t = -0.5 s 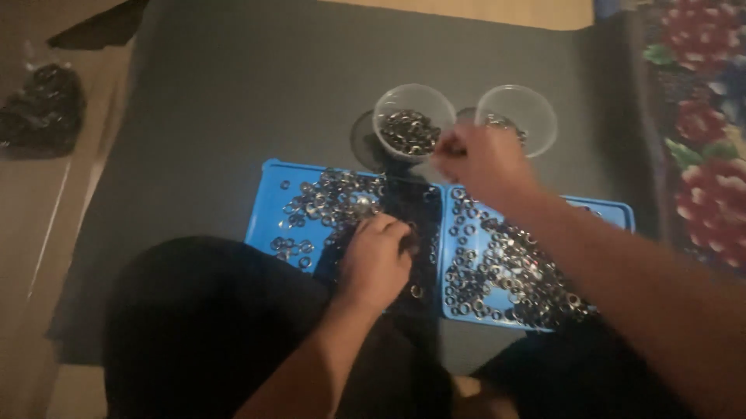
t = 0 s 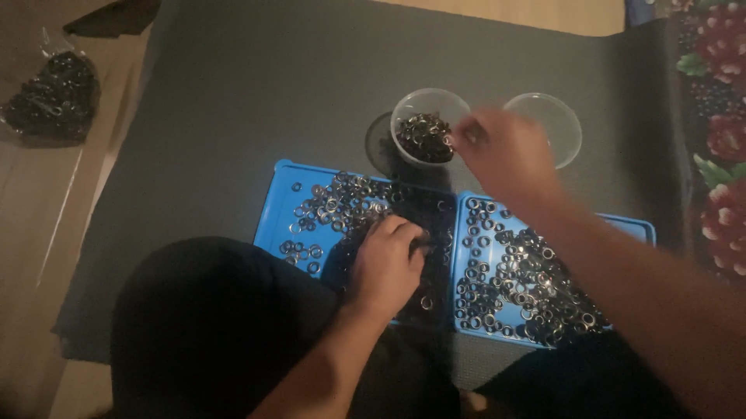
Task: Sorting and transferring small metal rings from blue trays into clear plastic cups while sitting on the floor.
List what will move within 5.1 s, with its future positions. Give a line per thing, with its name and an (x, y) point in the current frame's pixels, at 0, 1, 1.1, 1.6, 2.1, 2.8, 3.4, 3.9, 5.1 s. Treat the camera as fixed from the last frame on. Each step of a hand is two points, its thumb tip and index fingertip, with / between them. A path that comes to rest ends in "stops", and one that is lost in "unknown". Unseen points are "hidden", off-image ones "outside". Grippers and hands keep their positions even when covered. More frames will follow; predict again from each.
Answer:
small bunch of metal rings: hidden hidden hidden hidden hidden (416, 267) (417, 274) (421, 267) (396, 243)
left hand: (416, 254)/(419, 239) (437, 276)/(407, 223) (447, 273)/(405, 226) (391, 235)/(394, 229) (410, 259)/(398, 258) (420, 279)/(415, 267) (419, 290)/(413, 276) (415, 263)/(411, 265) (400, 248)/(384, 245)
right hand: (459, 140)/(461, 132) (546, 307)/(527, 270) (546, 298)/(530, 274) (556, 305)/(543, 277) (571, 289)/(565, 276) (561, 303)/(564, 291) (578, 281)/(572, 273) (578, 292)/(582, 278) (579, 297)/(577, 281)

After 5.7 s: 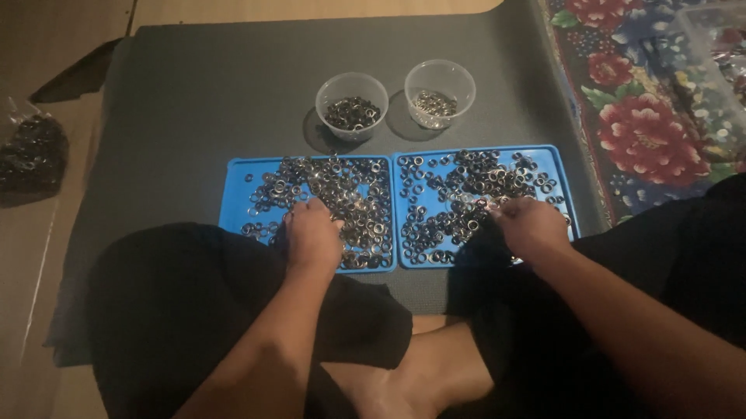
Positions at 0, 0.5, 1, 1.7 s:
small bunch of metal rings: (335, 218) (341, 210) (344, 203) (340, 210)
left hand: (340, 223)/(322, 218) (347, 212)/(339, 214) (346, 204)/(344, 204) (343, 214)/(347, 210)
right hand: (500, 216)/(503, 210) (491, 225)/(496, 217) (510, 200)/(514, 202) (485, 220)/(494, 214)

